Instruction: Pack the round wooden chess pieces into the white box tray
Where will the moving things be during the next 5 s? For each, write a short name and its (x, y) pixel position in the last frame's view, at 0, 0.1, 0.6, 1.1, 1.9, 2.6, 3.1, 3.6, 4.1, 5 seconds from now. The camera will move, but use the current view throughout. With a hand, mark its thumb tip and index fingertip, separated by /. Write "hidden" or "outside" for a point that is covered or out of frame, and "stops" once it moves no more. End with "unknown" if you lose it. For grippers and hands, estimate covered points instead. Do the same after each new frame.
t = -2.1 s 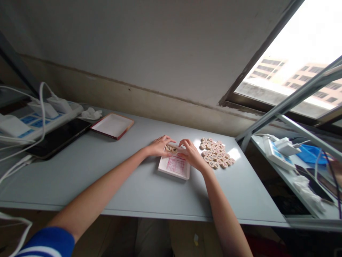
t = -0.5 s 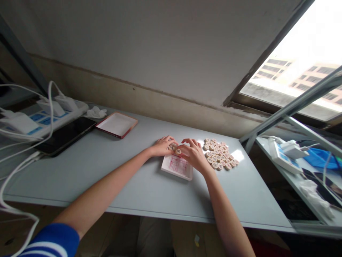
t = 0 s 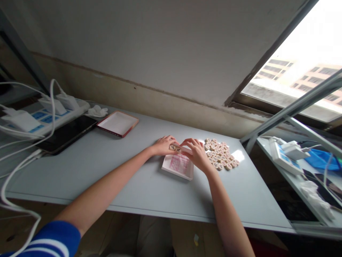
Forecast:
round wooden chess piece: hidden hidden hidden hidden (203, 147) (204, 149) (195, 145) (183, 152) stops
left hand: (178, 154)/(179, 146) (179, 154)/(179, 145) (176, 157)/(179, 146) (176, 157)/(179, 146) (176, 157)/(179, 146) (177, 155)/(179, 146) (176, 145)/(178, 145) stops
right hand: (182, 152)/(180, 146) (185, 151)/(183, 144) (186, 153)/(182, 143) (187, 152)/(181, 143) (186, 152)/(182, 143) (206, 149)/(204, 145) (195, 146)/(194, 143) (185, 155)/(183, 153) (185, 153)/(184, 153) (205, 149)/(204, 147)

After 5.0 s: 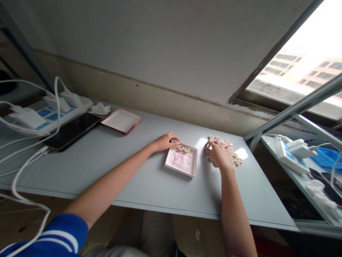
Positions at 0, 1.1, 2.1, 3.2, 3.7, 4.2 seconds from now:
round wooden chess piece: hidden (209, 144) (193, 150) stops
round wooden chess piece: hidden hidden hidden (211, 152) (210, 152) (187, 148)
right hand: (208, 147)/(207, 145) (210, 145)/(208, 141) (192, 153)/(192, 148) (211, 150)/(212, 152) (210, 152)/(211, 151) (185, 150)/(184, 147)

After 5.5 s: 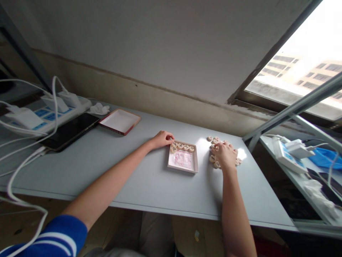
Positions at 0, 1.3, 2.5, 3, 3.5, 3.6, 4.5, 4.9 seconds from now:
round wooden chess piece: (212, 149) (180, 149) stops
round wooden chess piece: hidden hidden (192, 147) (189, 150) (187, 150) stops
round wooden chess piece: hidden hidden hidden hidden hidden hidden (209, 152) (193, 148)
left hand: (174, 141)/(174, 141) (173, 139)/(174, 139) (174, 139)/(175, 139) (174, 139)/(175, 139) (180, 147)/(177, 137) (180, 151)/(178, 139) (177, 148)/(178, 140) (176, 145)/(177, 140)
right hand: (214, 148)/(216, 147) (188, 145)/(187, 147) (191, 151)/(189, 147) (186, 152)/(188, 152) (190, 149)/(192, 150) (206, 148)/(208, 149) (208, 154)/(207, 152) (192, 153)/(190, 150)

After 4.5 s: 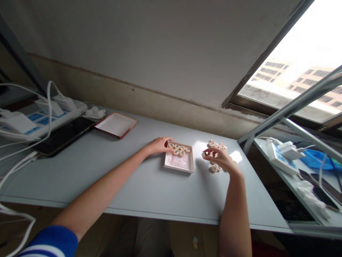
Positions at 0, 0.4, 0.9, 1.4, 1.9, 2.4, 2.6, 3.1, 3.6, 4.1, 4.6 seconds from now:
round wooden chess piece: (205, 155) (189, 151) (188, 154) stops
round wooden chess piece: hidden hidden hidden (210, 155) (196, 148) (172, 156) (167, 156) stops
round wooden chess piece: hidden hidden hidden hidden hidden hidden hidden (214, 153) (214, 155) (197, 150) (176, 156)
left hand: (173, 151)/(174, 144) (173, 148)/(173, 143) (172, 146)/(173, 143) (171, 142)/(172, 143) stops
right hand: (203, 156)/(203, 155) (188, 156)/(186, 153) (188, 154)/(190, 155) (211, 158)/(213, 154) (195, 151)/(195, 148) (174, 158)/(173, 157) (173, 158)/(173, 159) (215, 153)/(217, 153) (214, 154)/(216, 152) (198, 151)/(199, 149) (177, 161)/(177, 157)

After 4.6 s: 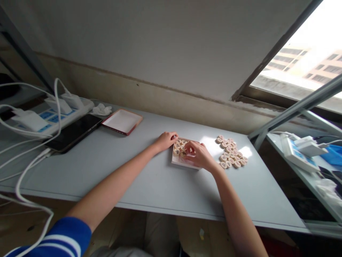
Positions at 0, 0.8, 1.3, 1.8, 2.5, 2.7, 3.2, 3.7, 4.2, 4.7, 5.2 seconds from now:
round wooden chess piece: hidden (216, 143) (193, 147) (186, 148) stops
round wooden chess piece: hidden hidden hidden hidden hidden (225, 159) (224, 157) (206, 145) (193, 151) stops
left hand: (178, 138)/(178, 139) (178, 138)/(178, 139) (173, 135)/(173, 136) stops
right hand: (185, 157)/(185, 153) (215, 144)/(217, 138) (194, 149)/(192, 144) (188, 153)/(185, 149) (225, 168)/(221, 158) (226, 166)/(223, 156) (223, 160)/(224, 157) (207, 151)/(207, 149) (192, 155)/(194, 151) (193, 153)/(196, 153) (227, 168)/(223, 159)

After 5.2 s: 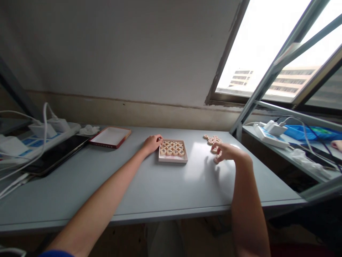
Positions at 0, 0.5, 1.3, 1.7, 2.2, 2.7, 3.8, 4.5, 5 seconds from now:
round wooden chess piece: (216, 160) (201, 149) (169, 155) (169, 154) (162, 155) stops
round wooden chess piece: hidden hidden hidden hidden (213, 150) (198, 145) (172, 155) stops
round wooden chess piece: hidden hidden hidden hidden hidden hidden (218, 157) (218, 157) (203, 156)
right hand: (216, 160)/(211, 152) (200, 150)/(202, 149) (169, 156)/(170, 158) (170, 153)/(171, 156) (215, 152)/(215, 149) (197, 147)/(198, 146) (172, 156)/(172, 155) (210, 151)/(209, 147) (204, 156)/(205, 154)

